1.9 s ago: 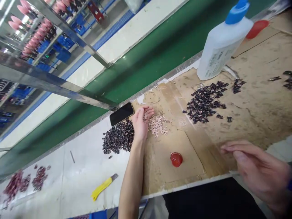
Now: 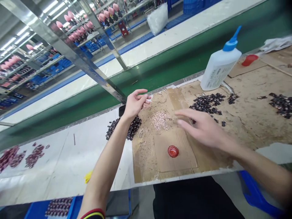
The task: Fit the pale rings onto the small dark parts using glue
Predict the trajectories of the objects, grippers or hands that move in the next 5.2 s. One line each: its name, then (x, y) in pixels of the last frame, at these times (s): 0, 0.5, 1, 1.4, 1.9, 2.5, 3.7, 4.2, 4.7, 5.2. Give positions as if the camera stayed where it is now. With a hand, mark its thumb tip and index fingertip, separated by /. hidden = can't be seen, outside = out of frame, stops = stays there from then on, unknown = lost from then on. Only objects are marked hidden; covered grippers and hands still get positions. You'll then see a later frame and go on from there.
small dark part: hidden hidden hidden (127, 131) (132, 136) (156, 151) (169, 170) (155, 161) stops
small pale ring: hidden hidden hidden hidden (156, 118) (162, 152) (177, 172) (175, 154) stops
left hand: (149, 96)/(148, 93) (129, 101)/(131, 102) (130, 130)/(132, 130) (128, 131)/(128, 130) (134, 140)/(132, 132) (160, 157)/(160, 154) (169, 177)/(171, 174) (158, 163)/(158, 157) stops
right hand: (179, 123)/(174, 117) (156, 121)/(155, 119) (156, 120)/(157, 126) (155, 119)/(157, 124) (157, 120)/(156, 119) (162, 153)/(165, 146) (179, 169)/(177, 172) (178, 156)/(175, 157) stops

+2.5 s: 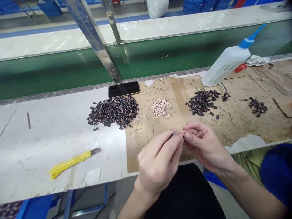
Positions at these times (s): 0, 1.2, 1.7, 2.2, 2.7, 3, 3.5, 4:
small dark part: (173, 134) (179, 155) (158, 147) (157, 148) (157, 147) (183, 150) (193, 159) (194, 161)
small pale ring: (183, 134) (187, 156) (180, 140) (178, 141) (179, 141) (195, 148) (198, 159) (196, 160)
left hand: (177, 141)/(182, 137) (177, 162)/(183, 158) (161, 149)/(163, 143) (160, 148)/(162, 142) (160, 148)/(161, 143) (183, 152)/(185, 147) (190, 159)/(189, 154) (191, 161)/(190, 156)
right hand: (185, 136)/(186, 129) (188, 154)/(189, 156) (182, 142)/(181, 143) (181, 143)/(179, 142) (182, 142)/(181, 142) (195, 149)/(197, 151) (197, 161)/(200, 161) (197, 163)/(199, 163)

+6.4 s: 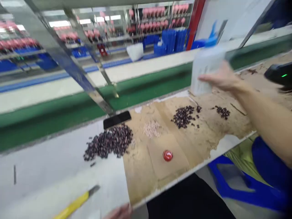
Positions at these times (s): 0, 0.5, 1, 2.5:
white glue bottle with blue nozzle: (206, 68) (214, 177) (218, 179) (213, 176)
right hand: (230, 62)/(210, 78) (207, 181)/(194, 158) (212, 188)/(196, 163) (208, 184)/(198, 162)

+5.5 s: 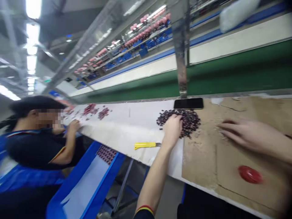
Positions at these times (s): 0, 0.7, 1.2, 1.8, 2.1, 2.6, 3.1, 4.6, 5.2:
small dark part: hidden (185, 126) (210, 158) outside (283, 218) (272, 206) (264, 197) (244, 190) hidden
small pale ring: hidden hidden (261, 144) outside (284, 206) (273, 196) (270, 195) (290, 202) (268, 183)
left hand: (186, 120)/(184, 117) (186, 125)/(182, 123) (210, 156)/(209, 151) outside (261, 206)/(282, 210) (255, 194)/(270, 197) (261, 195)/(266, 201) (259, 202)/(254, 187) (238, 185)/(243, 184)
right hand: (220, 130)/(217, 130) (229, 124)/(221, 123) (264, 144)/(257, 134) outside (288, 211)/outside (271, 200)/(281, 188) (271, 202)/(284, 193) (291, 206)/(291, 203) (274, 189)/(271, 185)

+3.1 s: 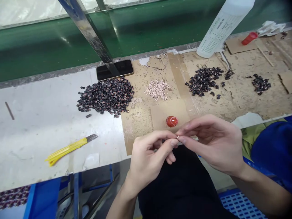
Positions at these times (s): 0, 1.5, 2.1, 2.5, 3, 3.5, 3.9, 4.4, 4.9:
small dark part: (176, 139) (166, 140) hidden hidden hidden (189, 134) (191, 138) (191, 140) (189, 138)
small pale ring: (178, 137) (188, 129) (179, 123) (177, 123) (177, 123) (199, 132) (197, 137) (193, 139) (190, 138)
left hand: (174, 139)/(177, 141) (175, 142)/(171, 134) (165, 135)/(167, 132) (162, 134)/(166, 131) (162, 135)/(166, 131) (186, 135)/(181, 135) (190, 139)/(183, 139) (188, 140)/(182, 141) (185, 138)/(176, 143)
right hand: (179, 141)/(185, 132) (188, 131)/(188, 131) (181, 125)/(180, 124) (180, 125)/(178, 124) (180, 125)/(178, 124) (198, 133)/(200, 133) (197, 138)/(198, 140) (193, 142)/(194, 142) (191, 142)/(192, 136)

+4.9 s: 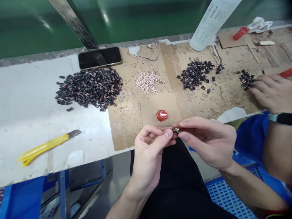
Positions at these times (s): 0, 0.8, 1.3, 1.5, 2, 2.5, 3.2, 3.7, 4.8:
small dark part: (176, 130) (190, 90) hidden hidden hidden hidden hidden hidden hidden
small dark part: hidden hidden (104, 86) (105, 91) (124, 102) (164, 111) (160, 116) (168, 124) hidden
small pale ring: hidden hidden hidden hidden hidden (171, 99) (170, 112) (172, 123) (166, 116)
left hand: (171, 131)/(162, 136) (117, 90)/(114, 84) (106, 86)/(105, 85) (107, 93)/(105, 88) (125, 103)/(126, 98) (164, 106)/(165, 106) (169, 115)/(169, 116) (168, 125)/(171, 126) (147, 123)/(149, 119)
right hand: (178, 135)/(178, 127) (196, 93)/(193, 93) (173, 85)/(170, 80) (150, 84)/(148, 82) (150, 80)/(146, 84) (169, 103)/(168, 99) (168, 117)/(169, 111) (171, 125)/(171, 125) (169, 117)/(166, 117)

